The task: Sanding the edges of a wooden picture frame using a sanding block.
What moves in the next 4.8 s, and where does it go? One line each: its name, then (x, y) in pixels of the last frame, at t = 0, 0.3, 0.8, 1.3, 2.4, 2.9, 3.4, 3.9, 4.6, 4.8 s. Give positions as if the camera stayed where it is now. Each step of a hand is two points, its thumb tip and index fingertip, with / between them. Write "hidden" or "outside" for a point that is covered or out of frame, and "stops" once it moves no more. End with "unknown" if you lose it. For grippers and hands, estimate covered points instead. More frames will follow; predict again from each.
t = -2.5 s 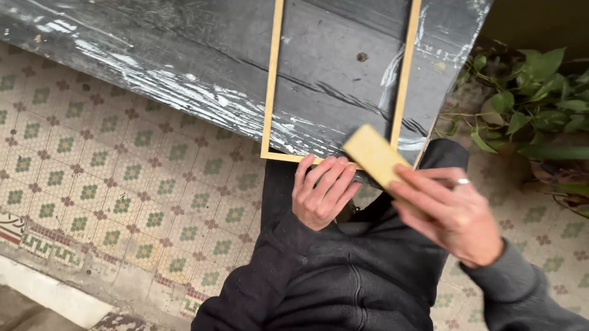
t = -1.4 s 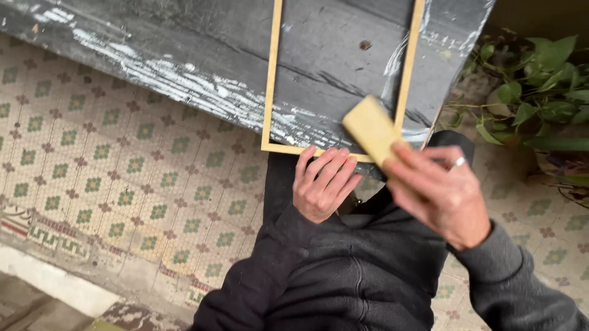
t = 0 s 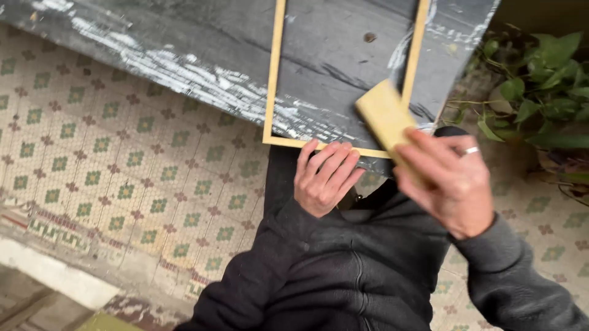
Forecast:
pale yellow sanding block: (401, 140) (392, 143) (412, 137) (410, 152) (411, 165) (391, 160) (396, 141) (407, 142) (396, 165) (390, 153)
right hand: (409, 173)/(411, 146) (406, 175)/(409, 147) (409, 175)/(410, 148) (406, 185)/(404, 161) (414, 199)/(408, 172) (408, 191)/(404, 163) (406, 178)/(408, 150) (410, 176)/(411, 150) (402, 198)/(400, 171) (407, 184)/(408, 156)

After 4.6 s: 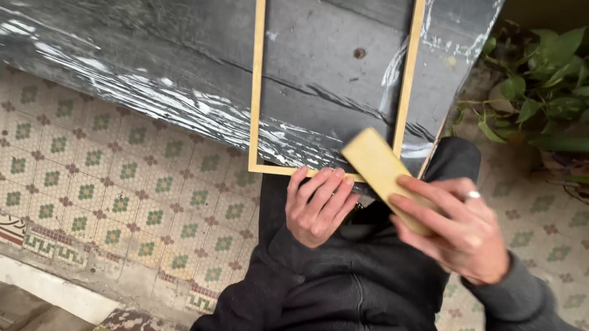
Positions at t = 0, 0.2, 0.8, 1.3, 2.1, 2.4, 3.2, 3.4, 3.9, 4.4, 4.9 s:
pale yellow sanding block: (391, 184) (385, 171) (414, 171) (416, 169) (391, 187) (403, 188) (380, 181) (402, 158) (405, 179) (376, 181) (400, 163)
right hand: (398, 219)/(395, 191) (403, 204)/(404, 176) (411, 210)/(407, 181) (415, 206)/(411, 179) (407, 213)/(404, 186) (407, 224)/(404, 197) (387, 205)/(388, 177) (403, 188)/(407, 165) (400, 215)/(400, 190) (389, 206)/(390, 176) (406, 191)/(408, 168)

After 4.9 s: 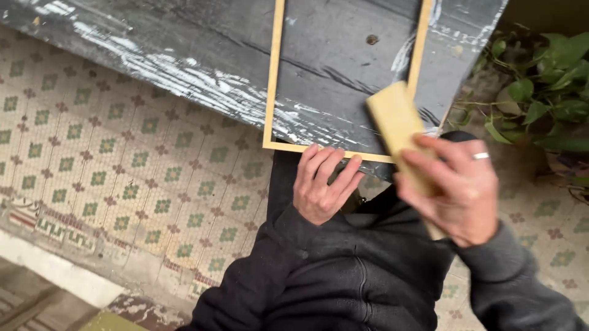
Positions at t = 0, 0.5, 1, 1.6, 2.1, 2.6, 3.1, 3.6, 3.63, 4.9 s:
pale yellow sanding block: (406, 152) (423, 155) (399, 173) (405, 170) (391, 168) (400, 148) (423, 143) (423, 151) (422, 143) (391, 164)
left hand: (359, 175)/(358, 160) (356, 171)/(349, 160) (355, 172)/(348, 161) (354, 175)/(346, 163) (357, 176)/(351, 164) stops
right hand: (411, 179)/(414, 156) (412, 192)/(413, 167) (401, 204)/(401, 176) (407, 207)/(405, 178) (405, 196)/(404, 169) (410, 183)/(413, 155) (426, 183)/(427, 156) (420, 194)/(419, 167) (416, 191)/(417, 164) (406, 194)/(407, 167)

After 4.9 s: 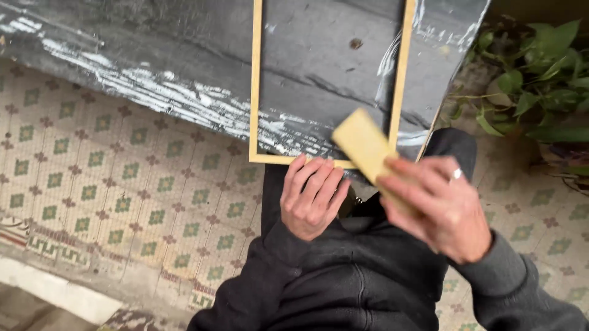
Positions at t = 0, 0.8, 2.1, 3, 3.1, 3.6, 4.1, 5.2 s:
pale yellow sanding block: (380, 164) (499, 215) (415, 145) (414, 84) (406, 151) (403, 154) (411, 91) (415, 44)
left hand: (348, 176)/(341, 166) (371, 210)/(370, 185) (350, 43)/outside outside outside outside (362, 3)/outside (360, 3)/outside
right hand: (398, 194)/(396, 167) (506, 228)/(500, 184) (398, 170)/(403, 124) (401, 104)/(400, 46) (392, 172)/(392, 127) (392, 176)/(385, 133) (396, 114)/(391, 55) (398, 63)/(401, 6)

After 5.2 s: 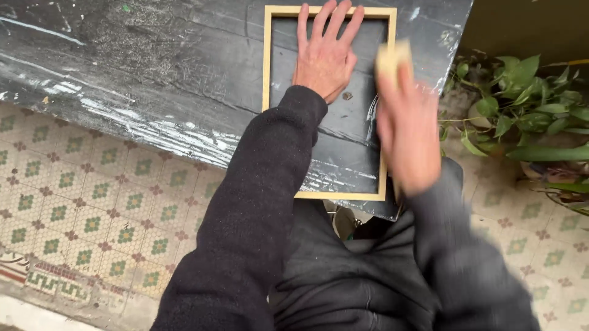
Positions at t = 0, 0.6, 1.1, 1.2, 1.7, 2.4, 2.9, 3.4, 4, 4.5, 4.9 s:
pale yellow sanding block: (397, 96) (392, 184) (394, 161) (399, 75) (409, 67) (392, 169) (391, 137) (402, 101) (397, 90) (395, 117) (397, 82)
right hand: (384, 109)/(383, 68) (377, 183)/(374, 145) (378, 165)/(374, 130) (382, 88)/(384, 49) (392, 72)/(396, 31) (381, 175)/(374, 136) (376, 146)/(373, 110) (388, 108)/(384, 69) (382, 99)/(383, 56) (381, 128)/(383, 82) (382, 88)/(387, 43)

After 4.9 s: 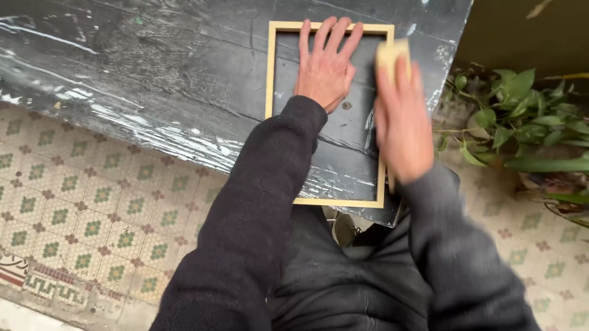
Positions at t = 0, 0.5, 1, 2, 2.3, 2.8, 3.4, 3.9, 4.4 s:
pale yellow sanding block: (396, 97) (394, 138) (392, 182) (397, 116) (395, 108) (391, 132) (396, 149) (402, 164) (402, 94)
left hand: (348, 64)/(358, 24) (350, 64)/(362, 23) (350, 63)/(358, 21) (351, 68)/(360, 25) (349, 70)/(359, 28) (349, 70)/(359, 28) (350, 80)/(359, 40) (349, 71)/(361, 31) (350, 75)/(360, 36)
right hand: (382, 103)/(386, 62) (382, 148)/(382, 103) (379, 192)/(376, 154) (383, 123)/(381, 76) (379, 111)/(385, 67) (375, 132)/(380, 93) (379, 152)/(382, 112) (386, 168)/(389, 127) (387, 109)/(395, 70)

